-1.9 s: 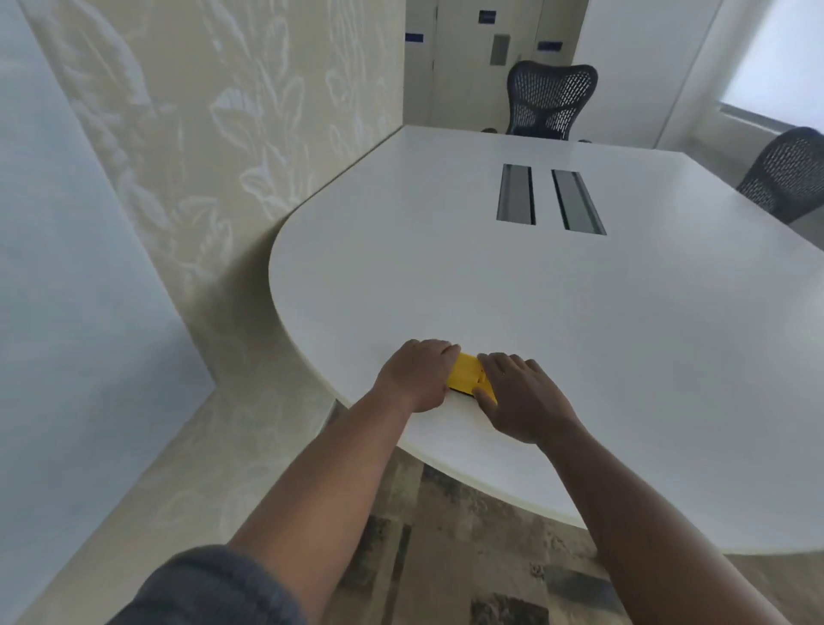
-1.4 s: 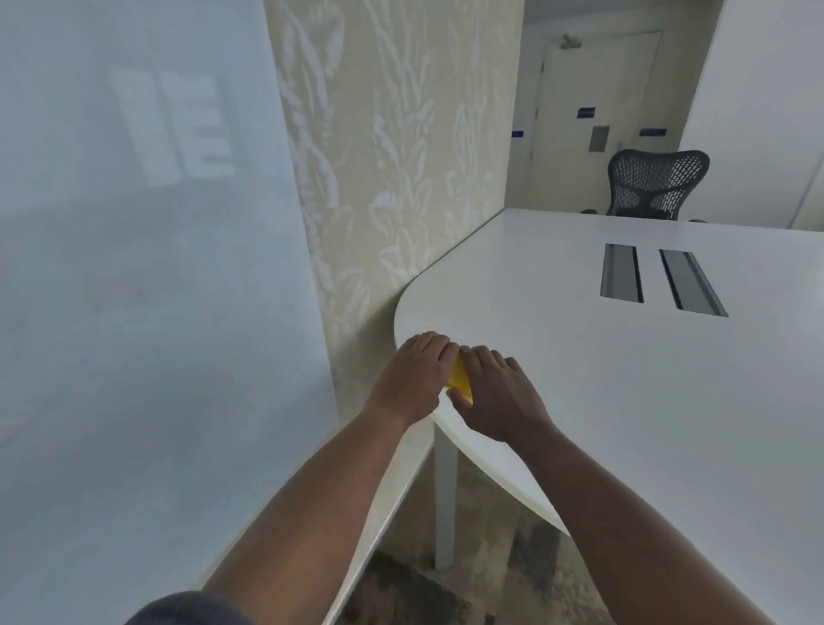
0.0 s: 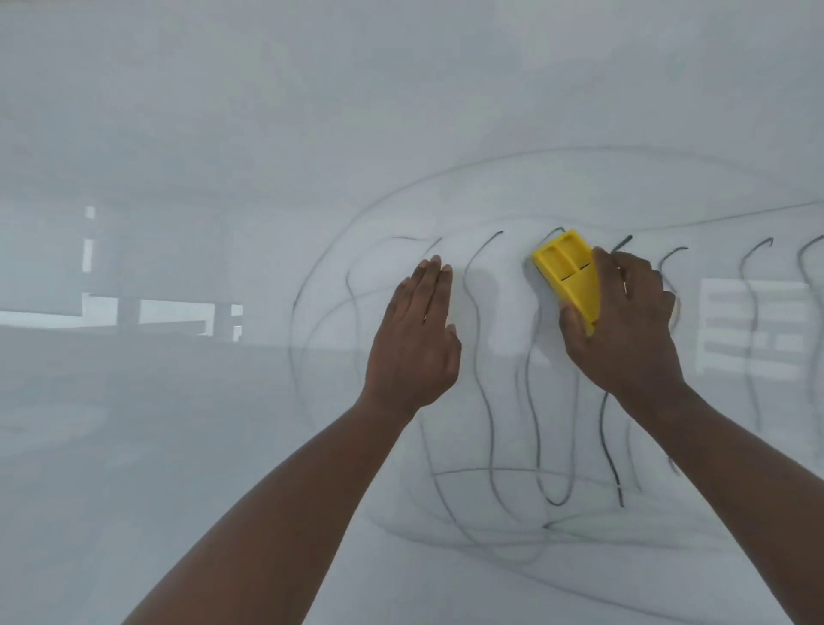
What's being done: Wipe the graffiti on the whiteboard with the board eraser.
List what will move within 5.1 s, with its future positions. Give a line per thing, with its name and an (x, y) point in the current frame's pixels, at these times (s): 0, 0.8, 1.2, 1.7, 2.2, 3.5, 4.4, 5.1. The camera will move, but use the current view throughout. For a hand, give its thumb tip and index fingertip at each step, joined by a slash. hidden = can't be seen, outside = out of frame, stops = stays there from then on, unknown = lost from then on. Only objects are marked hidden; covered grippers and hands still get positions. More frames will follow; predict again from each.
yellow board eraser: (575, 283) (301, 265) (333, 491) (371, 461) (460, 189) (373, 257) (491, 299) (700, 367)
left hand: (441, 327)/(438, 271) (248, 324)/(238, 278) (246, 331)/(237, 286) (268, 327)/(254, 284) (341, 257)/(320, 211) (336, 281)/(319, 241) (354, 289)/(346, 243) (358, 319)/(339, 269)
right hand: (571, 304)/(603, 254) (299, 281)/(309, 235) (338, 505)/(311, 481) (369, 470)/(357, 437) (449, 203)/(482, 162) (369, 263)/(384, 223) (476, 303)/(518, 276) (682, 347)/(750, 352)

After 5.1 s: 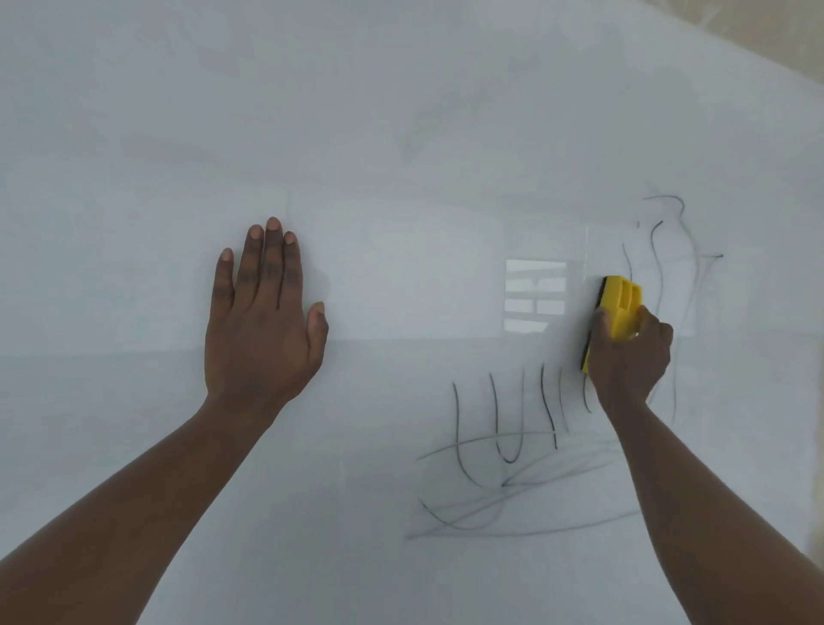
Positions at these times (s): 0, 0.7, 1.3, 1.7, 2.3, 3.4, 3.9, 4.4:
yellow board eraser: (614, 322) (469, 404) (487, 422) (393, 529) (590, 479) (617, 279) (697, 211) (735, 317)
left hand: (309, 299)/(277, 234) (312, 362)/(284, 298) (317, 366)/(287, 305) (317, 382)/(287, 324) (337, 387)/(304, 331) (538, 260)/(519, 206) (537, 254)/(513, 204) (533, 255)/(514, 204)
right hand: (603, 307)/(638, 307) (458, 410)/(493, 379) (463, 421)/(508, 402) (377, 538)/(418, 502) (577, 467)/(615, 466) (608, 285)/(630, 255) (684, 206)/(709, 205) (734, 303)/(754, 321)

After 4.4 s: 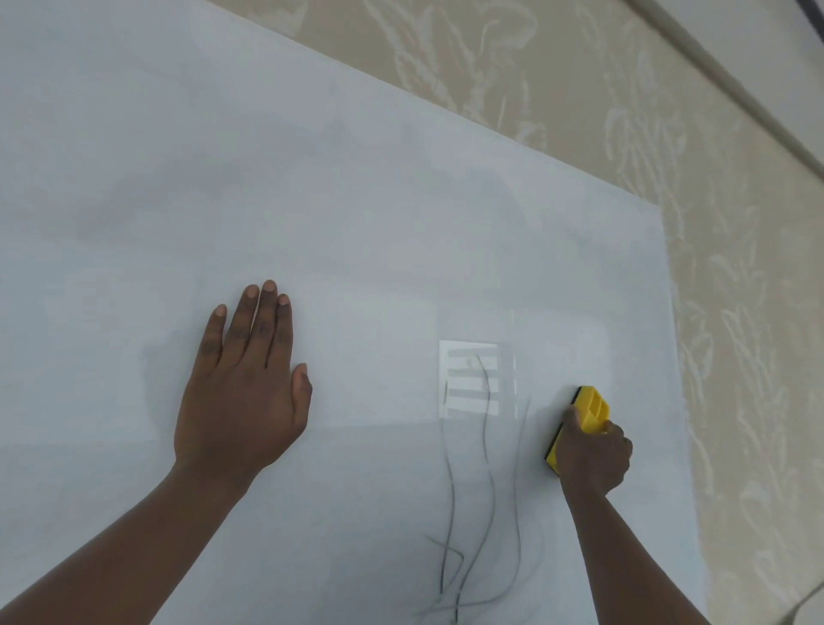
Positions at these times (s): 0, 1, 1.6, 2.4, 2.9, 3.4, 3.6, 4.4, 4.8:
yellow board eraser: (579, 425) (575, 463) (439, 524) (586, 530) outside outside outside (551, 513) (378, 442)
left hand: (292, 361)/(269, 297) (305, 380)/(274, 311) (318, 388)/(283, 318) (326, 430)/(295, 361) (327, 433)/(302, 364) (323, 435)/(298, 365) (323, 436)/(300, 366) (318, 441)/(295, 372) (269, 518)/(262, 440)
right hand: (574, 410)/(600, 429) (566, 452)/(594, 460) (420, 532)/(462, 496) (587, 558)/(599, 511) outside outside outside/(470, 607) (545, 536)/(567, 492) (369, 464)/(387, 413)

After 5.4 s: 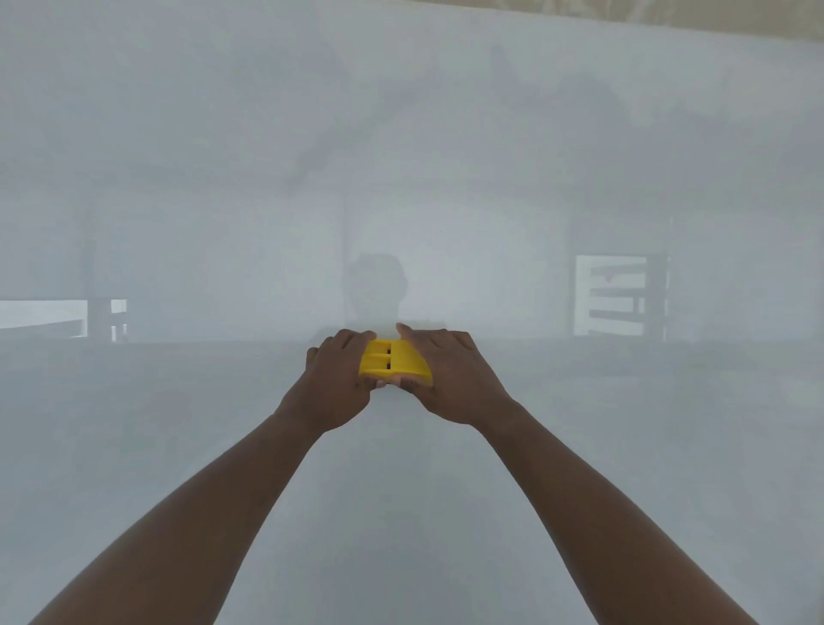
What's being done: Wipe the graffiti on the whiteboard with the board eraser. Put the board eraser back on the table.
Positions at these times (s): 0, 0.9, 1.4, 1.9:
yellow board eraser: (395, 362) (683, 458) outside outside
left hand: (378, 376)/(368, 334) (635, 468)/(613, 411) outside outside
right hand: (393, 375)/(403, 324) (725, 490)/(749, 438) outside outside

